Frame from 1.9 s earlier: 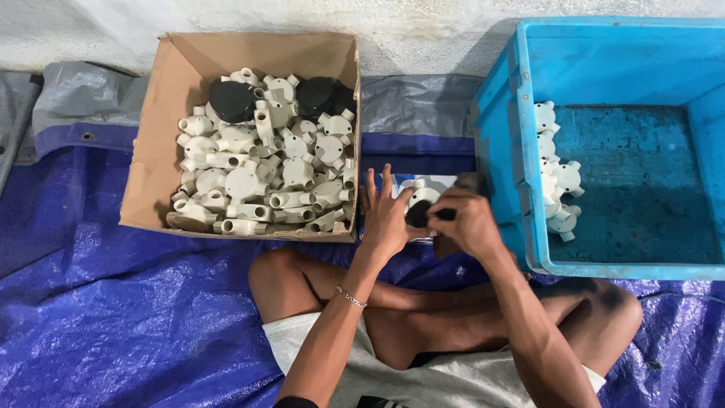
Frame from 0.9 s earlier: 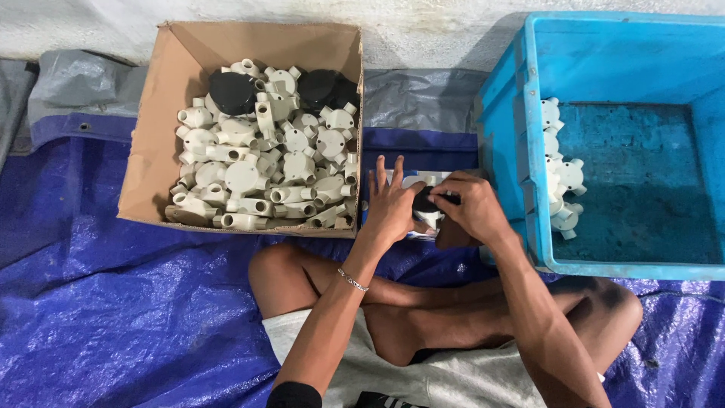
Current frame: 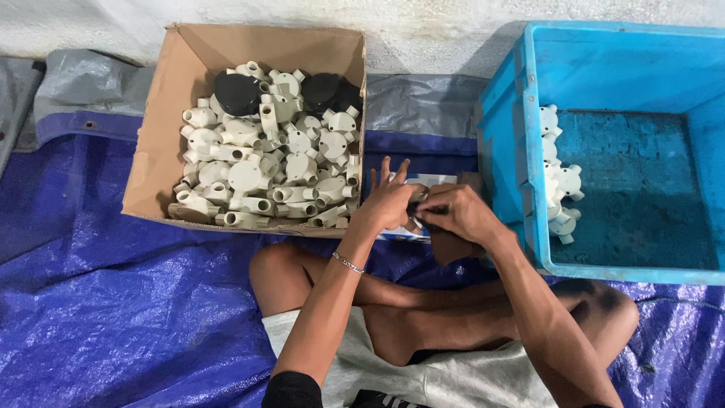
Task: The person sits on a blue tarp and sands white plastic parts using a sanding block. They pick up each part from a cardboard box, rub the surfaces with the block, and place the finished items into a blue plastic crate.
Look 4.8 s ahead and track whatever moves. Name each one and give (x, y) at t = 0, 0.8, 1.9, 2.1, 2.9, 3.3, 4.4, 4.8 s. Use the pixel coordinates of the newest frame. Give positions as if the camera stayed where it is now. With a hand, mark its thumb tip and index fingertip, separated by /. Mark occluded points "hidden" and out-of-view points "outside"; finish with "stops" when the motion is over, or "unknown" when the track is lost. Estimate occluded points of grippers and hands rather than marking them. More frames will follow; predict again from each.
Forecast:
black and brown sandpaper: (441, 223) (439, 221) (432, 223) (431, 215) (434, 219) (433, 222) (433, 220) (438, 206)
right hand: (421, 215)/(414, 210) (424, 208)/(421, 202) (418, 209)/(416, 203) (429, 214)/(424, 207) (428, 233)/(427, 216) (412, 242)/(411, 217) (411, 240)/(412, 216) (428, 215)/(429, 196)

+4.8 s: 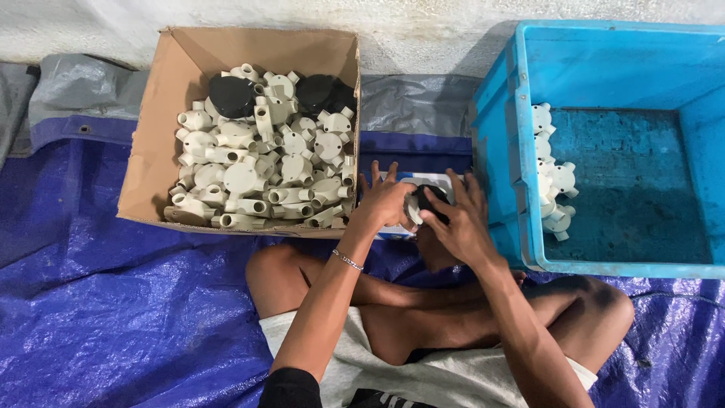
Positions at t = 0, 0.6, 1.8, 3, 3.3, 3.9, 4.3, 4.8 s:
right hand: (422, 214)/(423, 195) (413, 219)/(416, 201) (421, 213)/(421, 195) (424, 211)/(422, 195) (417, 234)/(413, 215) (431, 230)/(425, 214) (413, 232)/(408, 214) (411, 231)/(407, 212)

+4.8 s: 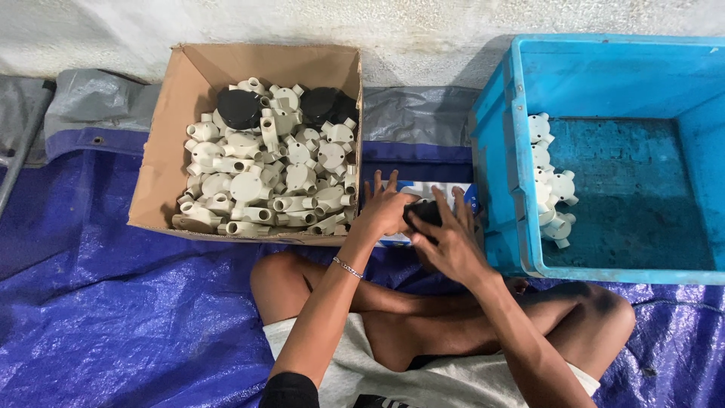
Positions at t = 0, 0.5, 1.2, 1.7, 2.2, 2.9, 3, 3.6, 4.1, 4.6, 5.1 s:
black and brown sandpaper: (424, 219) (427, 216) (433, 229) (431, 228) (431, 227) (430, 218) (431, 217) (438, 219) (440, 205) (437, 217) (449, 196)
white plastic junction box: (412, 214) (410, 221) (422, 211) (423, 210) (424, 210) (414, 212) (415, 212) (415, 202) (414, 194) (410, 214) (404, 216)
left hand: (413, 235)/(417, 201) (410, 234)/(416, 200) (417, 240)/(419, 201) (415, 239)/(416, 201) (414, 239)/(417, 202) (415, 236)/(414, 199) (417, 238)/(415, 199) (414, 230)/(403, 189) (410, 216)/(397, 181) (399, 235)/(406, 196) (401, 239)/(403, 195)
right hand: (412, 239)/(409, 220) (419, 232)/(414, 214) (436, 235)/(429, 221) (427, 240)/(421, 225) (425, 241)/(418, 225) (413, 238)/(421, 200) (415, 247)/(422, 196) (435, 224)/(444, 202) (436, 189)/(443, 179) (431, 201)/(438, 193) (474, 150)/(474, 164)

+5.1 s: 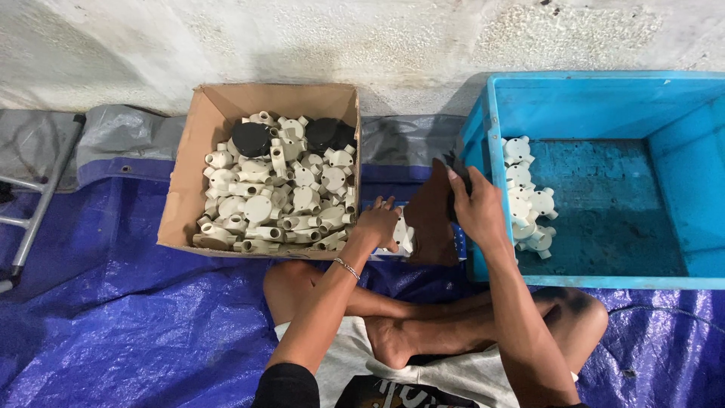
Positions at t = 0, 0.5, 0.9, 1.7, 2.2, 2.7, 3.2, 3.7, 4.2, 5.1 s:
black and brown sandpaper: (436, 213) (428, 227) (425, 235) stops
white plastic junction box: (400, 231) (398, 225) (409, 217) (529, 186) (544, 194) (536, 173) hidden hidden hidden hidden
left hand: (397, 252)/(398, 212) (390, 245)/(390, 202) (393, 234)/(403, 192) (500, 200)/(521, 160) (536, 181)/(534, 175) (535, 167)/(533, 161) (462, 125)/(462, 122) (321, 192)/(324, 191) (329, 221)/(319, 203) (314, 188)/(313, 180)
right hand: (454, 174)/(456, 186) (418, 234)/(429, 199) (425, 256)/(433, 195) (525, 218)/(542, 161) (529, 213)/(547, 177) (526, 191)/(538, 154) (467, 146)/(465, 123) (328, 205)/(331, 193) (346, 209)/(348, 206) (321, 193)/(318, 183)

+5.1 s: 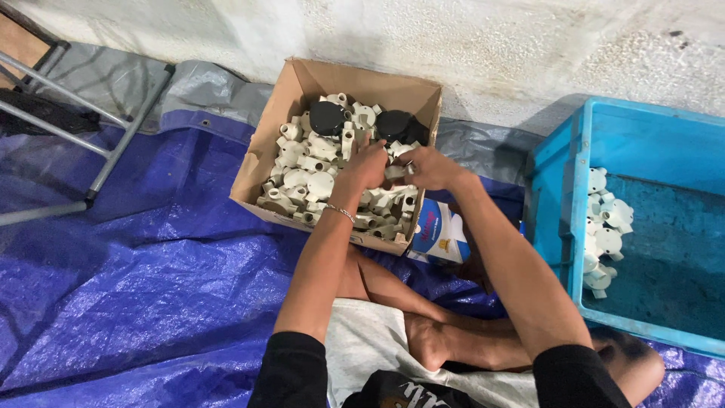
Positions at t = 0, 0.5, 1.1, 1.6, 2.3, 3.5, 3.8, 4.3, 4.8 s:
black and brown sandpaper: (473, 267) (473, 267) (484, 248) (498, 238) (492, 240) (480, 239) (479, 236) (488, 238) (480, 234)
white plastic junction box: (395, 171) (454, 219) (461, 228) (466, 230) (466, 233) (458, 233) (459, 235) (465, 237) (458, 236)
left hand: (381, 175)/(381, 167) (458, 223)/(439, 199) (452, 244)/(453, 206) (459, 247)/(459, 211) (465, 245)/(460, 217) (444, 232)/(457, 216) (448, 230)/(457, 217) (450, 235)/(460, 216) (452, 235)/(458, 218)
right hand: (399, 180)/(396, 170) (457, 211)/(453, 197) (479, 222)/(479, 204) (513, 207)/(516, 194) (481, 225)/(487, 218) (462, 236)/(460, 231) (464, 234)/(463, 229) (473, 224)/(472, 218) (475, 241)/(472, 235)

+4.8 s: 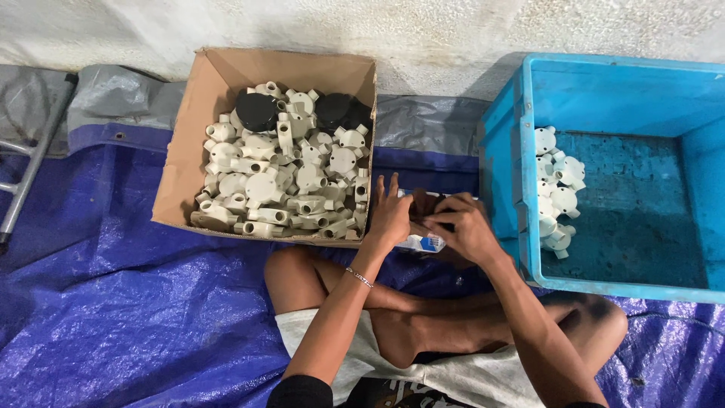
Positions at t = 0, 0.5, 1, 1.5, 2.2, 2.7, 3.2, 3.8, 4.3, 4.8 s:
left hand: (409, 221)/(412, 202) (430, 234)/(415, 199) (411, 221)/(413, 204) (412, 222)/(413, 209) (427, 246)/(421, 199) (421, 245)/(420, 204) (422, 247)/(416, 208) (413, 229)/(414, 207) (412, 231)/(410, 207) (417, 238)/(413, 208)
right hand: (429, 226)/(425, 220) (430, 209)/(427, 200) (421, 217)/(419, 214) (422, 226)/(420, 222) (438, 218)/(434, 213) (437, 218)/(433, 215) (433, 232)/(429, 227) (427, 235)/(428, 230) (423, 235)/(426, 230) (421, 226)/(422, 221)

